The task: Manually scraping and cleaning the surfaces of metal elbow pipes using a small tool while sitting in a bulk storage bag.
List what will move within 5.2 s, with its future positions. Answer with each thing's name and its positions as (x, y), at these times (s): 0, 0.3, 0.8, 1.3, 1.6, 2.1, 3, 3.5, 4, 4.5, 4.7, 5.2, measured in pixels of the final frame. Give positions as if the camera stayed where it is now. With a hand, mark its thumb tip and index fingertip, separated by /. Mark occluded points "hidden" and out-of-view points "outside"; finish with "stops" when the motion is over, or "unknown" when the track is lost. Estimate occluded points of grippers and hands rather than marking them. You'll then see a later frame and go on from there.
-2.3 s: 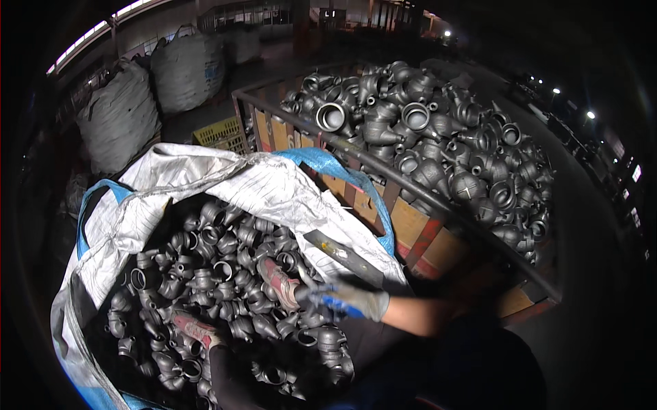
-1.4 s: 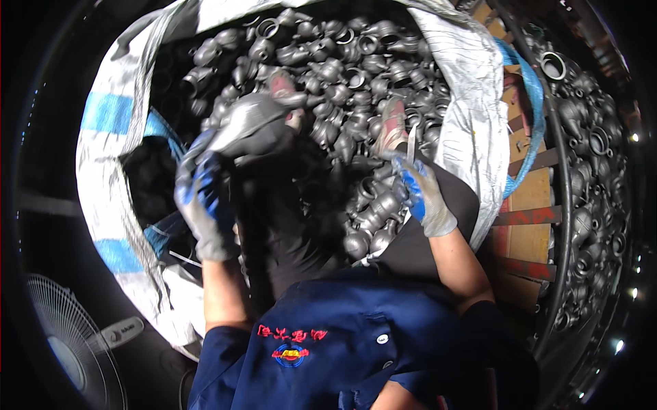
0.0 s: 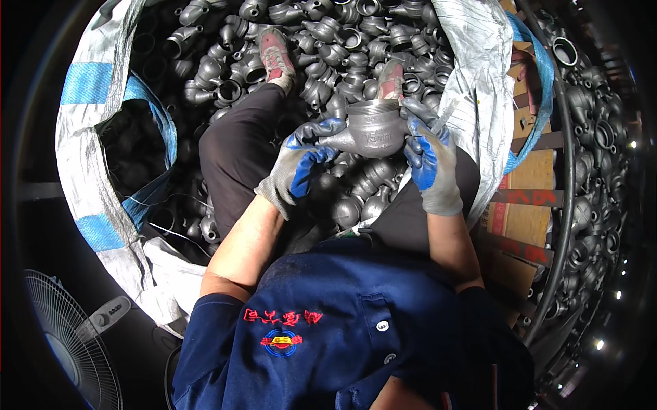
gray metal pipe casting: (374, 129) (393, 139) (356, 174) (345, 138) (347, 132) (350, 137) (340, 138) (341, 140) (343, 142) (342, 142) (345, 143) (348, 145)
flat metal scraper blade: (443, 119) (460, 125) (426, 142) (387, 163) (420, 160) (433, 163) (375, 135) (368, 138) (378, 142) (372, 143) (408, 138) (394, 120)
left hand: (334, 148)/(339, 124) (334, 155)/(349, 137) (356, 140)/(373, 134) (309, 109)/(340, 104) (310, 109)/(331, 100) (328, 116)/(352, 109) (304, 114)/(354, 115) (306, 116)/(351, 115) (310, 116)/(352, 114) (311, 117)/(353, 118) (312, 116)/(354, 116) (313, 117)/(360, 120)
right hand: (418, 123)/(412, 105) (434, 127)/(426, 114) (413, 117)/(400, 107) (369, 187)/(358, 179) (400, 183)/(381, 160) (398, 184)/(391, 151) (396, 165)/(390, 142) (392, 162)/(385, 143) (400, 163)/(389, 143) (398, 165)/(393, 144) (388, 156)/(393, 120) (379, 145)/(376, 116)

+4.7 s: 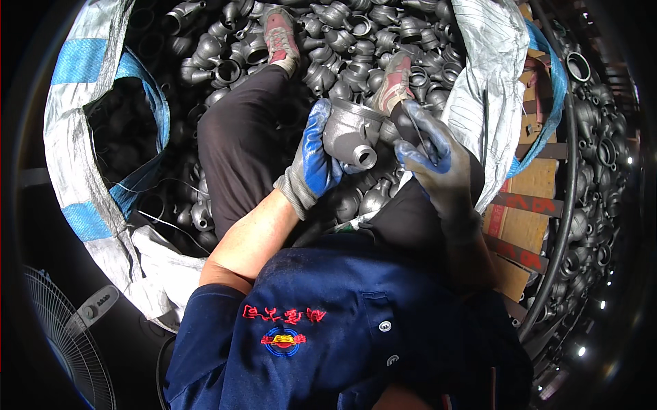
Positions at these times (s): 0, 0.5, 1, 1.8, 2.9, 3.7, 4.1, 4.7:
flat metal scraper blade: (422, 135) (409, 115) (381, 131) (395, 153) (387, 136) (390, 138) (388, 135) (386, 140)
left hand: (320, 103)/(363, 106) (322, 104)/(370, 111) (316, 105)/(375, 113) (325, 108)/(370, 113) (327, 111)/(376, 117) stops
right hand: (399, 151)/(407, 115) (391, 139)/(389, 109) (400, 168)/(399, 143) (425, 160)/(402, 147) (397, 157)/(396, 141) (415, 169)/(409, 147) (411, 166)/(409, 146) (418, 170)/(410, 150)

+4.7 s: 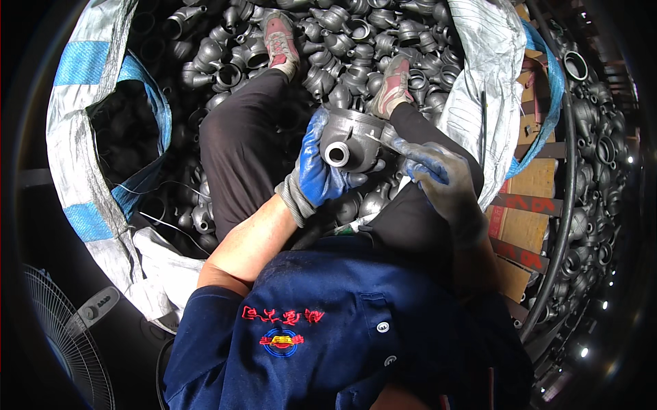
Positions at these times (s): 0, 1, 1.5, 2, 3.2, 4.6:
gray metal pipe casting: (351, 139) (354, 142) (353, 151) (358, 150) (360, 147) (371, 132)
flat metal scraper blade: (384, 142) (391, 139) (395, 136) (399, 136) (419, 124) (422, 140)
left hand: (325, 114)/(372, 123) (356, 127)/(376, 126) (361, 150)/(370, 128) (340, 127)/(376, 128) (333, 115)/(372, 122) (340, 128)/(344, 107)
right hand: (417, 172)/(408, 152) (408, 169)/(404, 142) (372, 153)/(377, 133) (375, 155)/(374, 142) (390, 144)/(396, 124) (418, 149)/(404, 153)

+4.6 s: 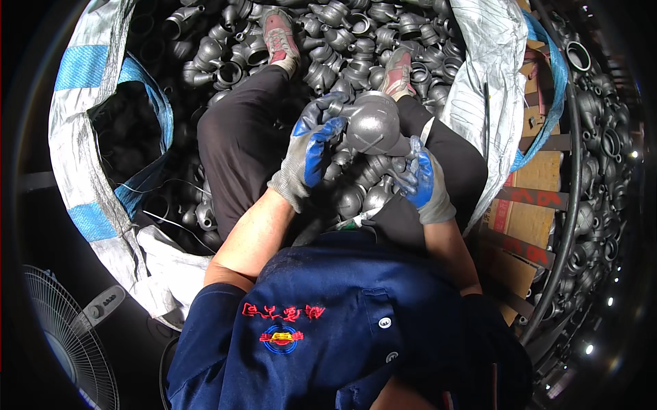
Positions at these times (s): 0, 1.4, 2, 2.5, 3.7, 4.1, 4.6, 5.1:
gray metal pipe casting: (373, 125) (370, 142) (603, 49) hidden hidden hidden hidden hidden
gray metal pipe casting: hidden hidden hidden hidden (168, 116) (321, 73) (360, 114) (352, 125)
flat metal scraper blade: (425, 133) (434, 127) hidden hidden (419, 104) (415, 88) (433, 137) (413, 152)
left hand: (340, 122)/(344, 100) (339, 125)/(341, 120) (218, 37)/(223, 21) (253, 134)/(259, 126) (150, 125)/(140, 114) (257, 61)/(260, 44) (320, 94)/(335, 84) (318, 93)/(352, 91)

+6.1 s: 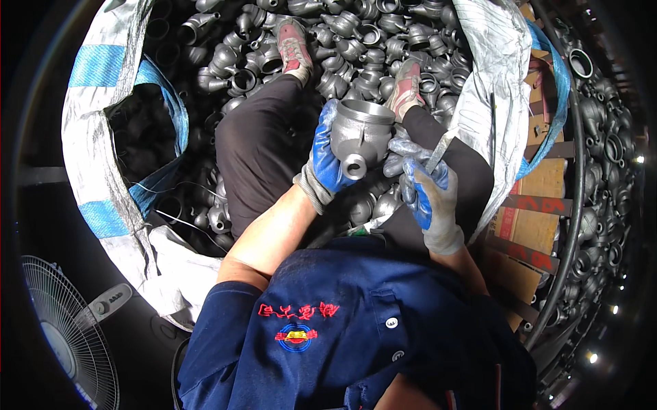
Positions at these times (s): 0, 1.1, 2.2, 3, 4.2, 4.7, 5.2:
gray metal pipe casting: (361, 135) (377, 141) (385, 134) (399, 151) (371, 157) (197, 168) (173, 339)
flat metal scraper blade: (439, 153) (446, 158) (437, 144) (438, 144) (441, 121) (436, 116) (415, 112)
left hand: (338, 108)/(376, 107) (352, 110)/(362, 89) (352, 112)/(366, 97) (378, 161)/(387, 134) (358, 137)/(363, 113) (160, 184)/(149, 148) (167, 348)/(166, 344)
right hand: (412, 166)/(404, 156) (411, 168)/(416, 150) (429, 149)/(409, 171) (427, 154)/(414, 144) (393, 128)/(389, 104) (415, 125)/(405, 109) (394, 128)/(384, 124)

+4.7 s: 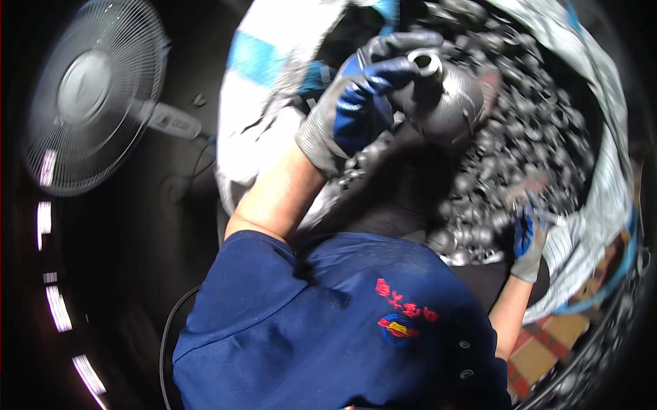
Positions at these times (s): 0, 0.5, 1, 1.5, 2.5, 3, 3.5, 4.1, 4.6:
gray metal pipe casting: (443, 98) (191, 200) hidden hidden hidden hidden hidden hidden hidden
gray metal pipe casting: hidden hidden hidden hidden (456, 77) (507, 210) (512, 193) (509, 193) (509, 187)
flat metal scraper blade: (544, 216) (528, 205) (526, 218) (522, 221) (542, 212) (564, 215) (550, 224) (547, 223) (545, 219)
left hand: (409, 77)/(418, 51) (179, 202)/(180, 198) (190, 207)/(195, 205) (367, 151)/(384, 143) (425, 56)/(444, 46) (509, 192)/(513, 188) (500, 172)/(505, 181) (500, 176)/(505, 175) (500, 168)/(504, 162)
right hand: (528, 212)/(529, 196) (507, 204)/(501, 196) (504, 217)/(499, 207) (500, 218)/(496, 211) (519, 212)/(515, 200) (544, 221)/(543, 205) (538, 216)/(534, 213) (532, 221)/(530, 211) (530, 221)/(526, 210)

